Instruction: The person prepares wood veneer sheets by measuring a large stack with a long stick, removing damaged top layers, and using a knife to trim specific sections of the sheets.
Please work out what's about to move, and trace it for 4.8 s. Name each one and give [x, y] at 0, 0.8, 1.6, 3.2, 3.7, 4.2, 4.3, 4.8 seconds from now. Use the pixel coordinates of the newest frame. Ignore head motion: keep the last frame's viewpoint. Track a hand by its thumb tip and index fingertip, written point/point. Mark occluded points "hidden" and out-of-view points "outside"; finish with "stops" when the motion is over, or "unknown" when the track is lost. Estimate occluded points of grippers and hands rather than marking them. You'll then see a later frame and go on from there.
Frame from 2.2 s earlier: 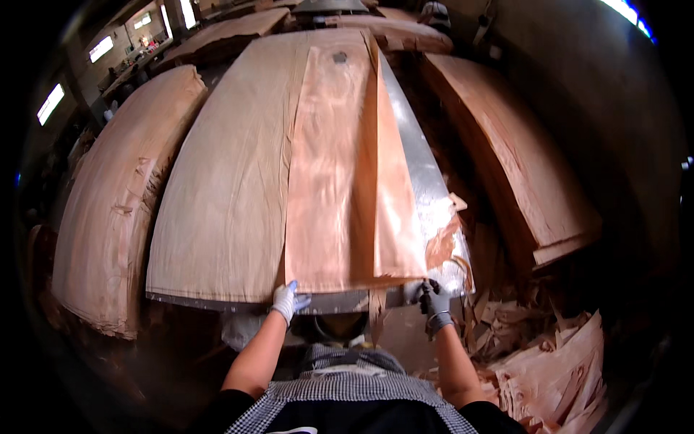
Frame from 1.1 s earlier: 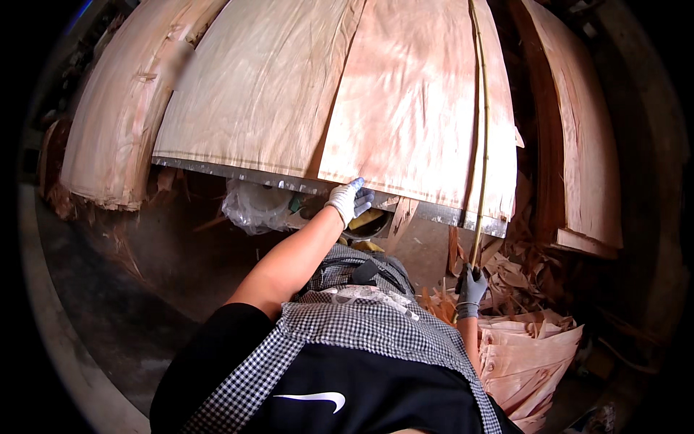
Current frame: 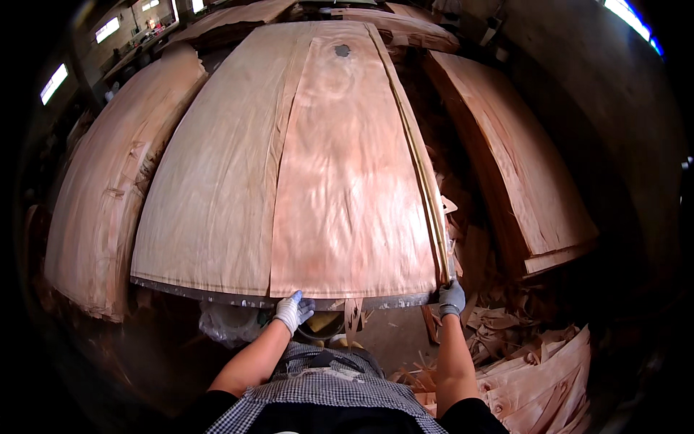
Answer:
pink veneer sheet with a knot hole: [352, 168] [338, 183] [342, 190] stops
long bamboo stick: [418, 157] [413, 169] [280, 217] [168, 191] stops
small dark knife: hidden hidden hidden hidden hidden [395, 119] [370, 129] [339, 160]
left hand: [299, 291]/[302, 293] [306, 286]/[310, 289] [289, 318]/[299, 324] [398, 246]/[394, 251] [396, 245]/[394, 250] [390, 232]/[389, 238] [382, 203]/[378, 207] [286, 282]/[279, 288]
right hand: [445, 286]/[450, 283] [441, 291]/[450, 286] [311, 321]/[314, 323] [526, 230]/[525, 224] [525, 189]/[522, 189] [402, 121]/[402, 121] [379, 131]/[376, 130] [345, 156]/[344, 161]

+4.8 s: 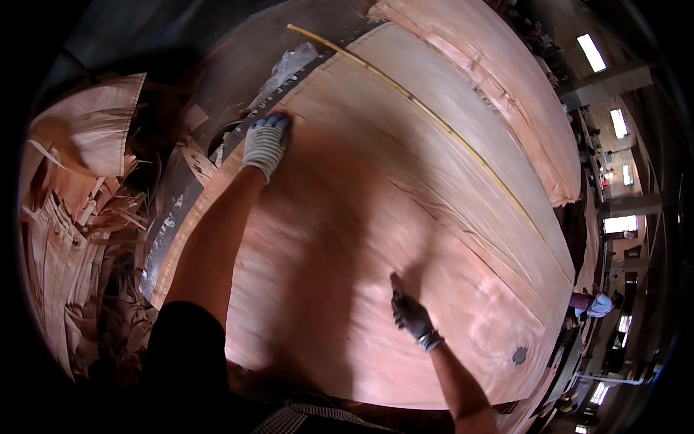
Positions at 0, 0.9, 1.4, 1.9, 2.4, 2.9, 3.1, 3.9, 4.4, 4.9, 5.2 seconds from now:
small dark knife: [396, 286] [440, 234] [471, 262] [502, 292] [528, 321] [528, 322] [531, 324] [548, 338] [551, 355] [532, 358] [531, 357]
long narrow veneer strip: hidden hidden hidden hidden hidden hidden hidden hidden hidden [544, 322] [566, 329]
left hand: [286, 129]/[286, 119] [272, 123]/[269, 106] [416, 227]/[416, 216] [471, 272]/[472, 263] [484, 293]/[483, 285] [524, 327]/[527, 318] [519, 323]/[522, 315] [538, 338]/[541, 334] [541, 337]/[544, 331] [546, 324]/[545, 321] [558, 339]/[564, 334]
right hand: [396, 296]/[391, 293] [440, 232]/[435, 218] [476, 270]/[472, 261] [504, 299]/[501, 289] [525, 325]/[524, 318] [530, 325]/[528, 320] [531, 328]/[530, 322] [548, 338]/[549, 335] [550, 355]/[549, 355] [532, 359]/[534, 354] [531, 358]/[534, 354]

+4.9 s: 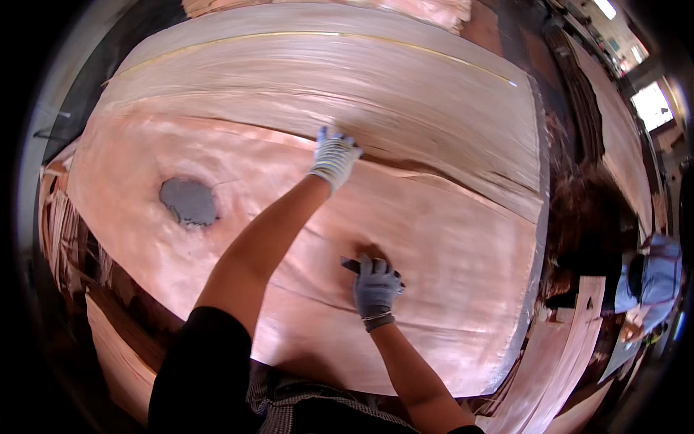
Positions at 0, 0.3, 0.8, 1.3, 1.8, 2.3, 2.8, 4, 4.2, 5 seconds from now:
pink veneer sheet with a knot hole: [271, 239] [271, 239] [271, 239] [271, 239] [271, 239] [271, 239] [271, 239] [271, 239] [271, 239] [282, 249]
small dark knife: [356, 267] [360, 264] [372, 258] [380, 250] [120, 181] [40, 200] [156, 270] [521, 243] [546, 249] [521, 255]
long narrow veneer strip: [342, 152] [235, 104] [133, 301] [95, 174] stops
short length of white tape: hidden hidden hidden hidden hidden hidden [136, 245] [491, 287] [513, 282] [534, 214]
left hand: [352, 155]/[358, 151] [240, 147]/[239, 118] [196, 384]/[195, 377] [93, 198]/[91, 183] [56, 131]/[64, 123] [57, 215]/[60, 185] [51, 183]/[65, 182] [514, 244]/[519, 239] [510, 236]/[518, 229] [431, 238]/[430, 204]
right hand: [365, 271]/[367, 256] [367, 269]/[370, 256] [379, 262]/[383, 253] [384, 258]/[386, 252] [114, 184]/[121, 173] [40, 205]/[44, 200] [148, 271]/[154, 262] [519, 247]/[520, 247] [541, 250]/[540, 248] [531, 219]/[526, 213]

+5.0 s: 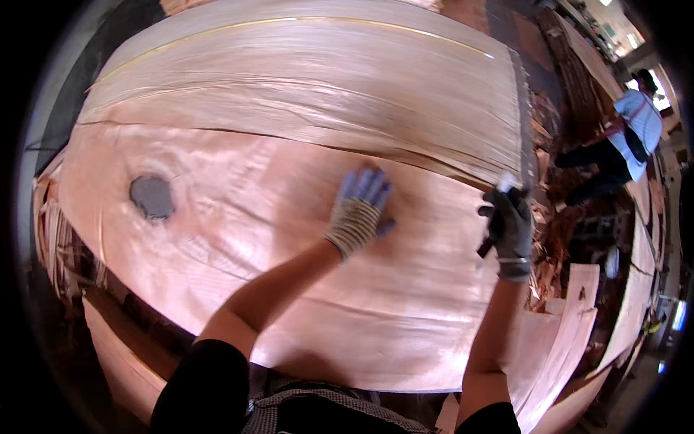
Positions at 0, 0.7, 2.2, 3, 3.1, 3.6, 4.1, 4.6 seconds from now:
pink veneer sheet with a knot hole: [255, 239] [251, 240] [105, 173] stops
small dark knife: [491, 237] [468, 203] [131, 297] [62, 259] [56, 243] [50, 209] [51, 179] [56, 195]
long narrow veneer strip: [73, 181] [73, 181] [73, 181] [73, 298] [63, 293] hidden hidden hidden
short length of white tape: [505, 187] [445, 184] [122, 276] [61, 262] [55, 244] [49, 199] [51, 173] [56, 192]
left hand: [389, 219]/[384, 181] [372, 215]/[366, 179] [135, 326]/[133, 316] [121, 347]/[124, 348] [102, 329]/[106, 330] [57, 245]/[59, 242] [57, 215]/[59, 215] [65, 149]/[67, 142]
right hand: [501, 193]/[496, 187] [452, 193]/[452, 192] [118, 274]/[120, 268] [60, 265]/[63, 265] [54, 244]/[56, 244] [48, 199]/[49, 198] [51, 174]/[52, 173] [55, 194]/[57, 191]

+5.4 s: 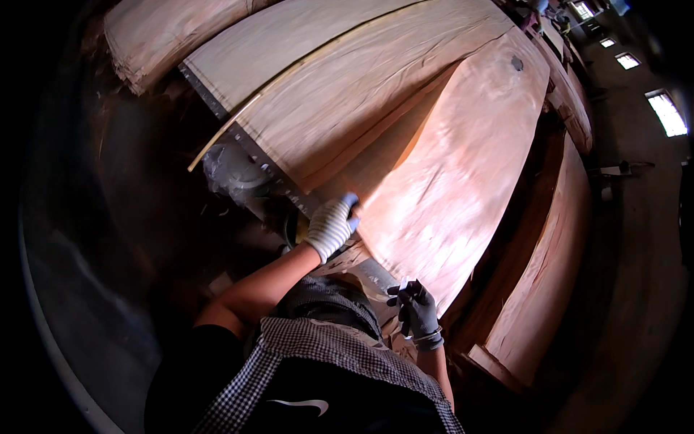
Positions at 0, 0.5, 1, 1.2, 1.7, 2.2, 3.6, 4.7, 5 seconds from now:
pink veneer sheet with a knot hole: [461, 179] [442, 172] [443, 164] stops
small dark knife: [415, 291] [392, 259] [376, 215] [370, 209] [362, 188] [336, 169] [366, 170] [436, 117] [418, 107]
short length of white tape: [403, 286] [373, 250] [355, 200] [348, 194] [337, 175] [319, 162] [359, 161] [432, 103] [418, 100]
left hand: [355, 211]/[348, 197] [313, 187]/[306, 189] [300, 198]/[293, 193] [310, 210]/[310, 190] [318, 202]/[308, 184] [310, 194]/[298, 168] [316, 203]/[321, 186] [400, 119]/[390, 93] [395, 119]/[395, 100]
right hand: [405, 292]/[401, 291] [382, 259]/[378, 259] [363, 218]/[361, 214] [358, 212]/[355, 210] [351, 195]/[352, 198] [328, 177]/[330, 181] [361, 177]/[363, 180] [422, 114]/[422, 121] [409, 109]/[409, 113]

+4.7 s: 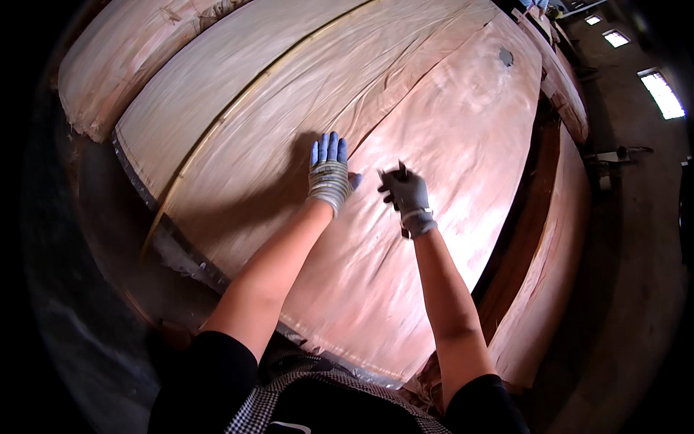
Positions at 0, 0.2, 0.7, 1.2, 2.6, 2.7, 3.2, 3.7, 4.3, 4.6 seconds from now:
small dark knife: [402, 171] [382, 147] [436, 126] [419, 95] hidden hidden hidden hidden hidden hidden
short length of white tape: [385, 181] [374, 155] [433, 117] [421, 95] [410, 99] stops
left hand: [357, 173]/[342, 140] [351, 171]/[350, 146] [357, 141]/[362, 130] [386, 100]/[402, 87] [185, 262]/[182, 255] [190, 265]/[188, 260] [179, 263]/[178, 254] [200, 307]/[204, 306] [227, 318]/[238, 308] [256, 314]/[258, 297]
right hand: [383, 172]/[384, 177] [371, 152]/[372, 156] [423, 123]/[424, 132] [407, 94]/[411, 103] [298, 375]/[300, 374] [285, 373]/[288, 372] [239, 357]/[236, 350] [233, 345]/[232, 332] [242, 333]/[242, 332] [284, 305]/[290, 299]

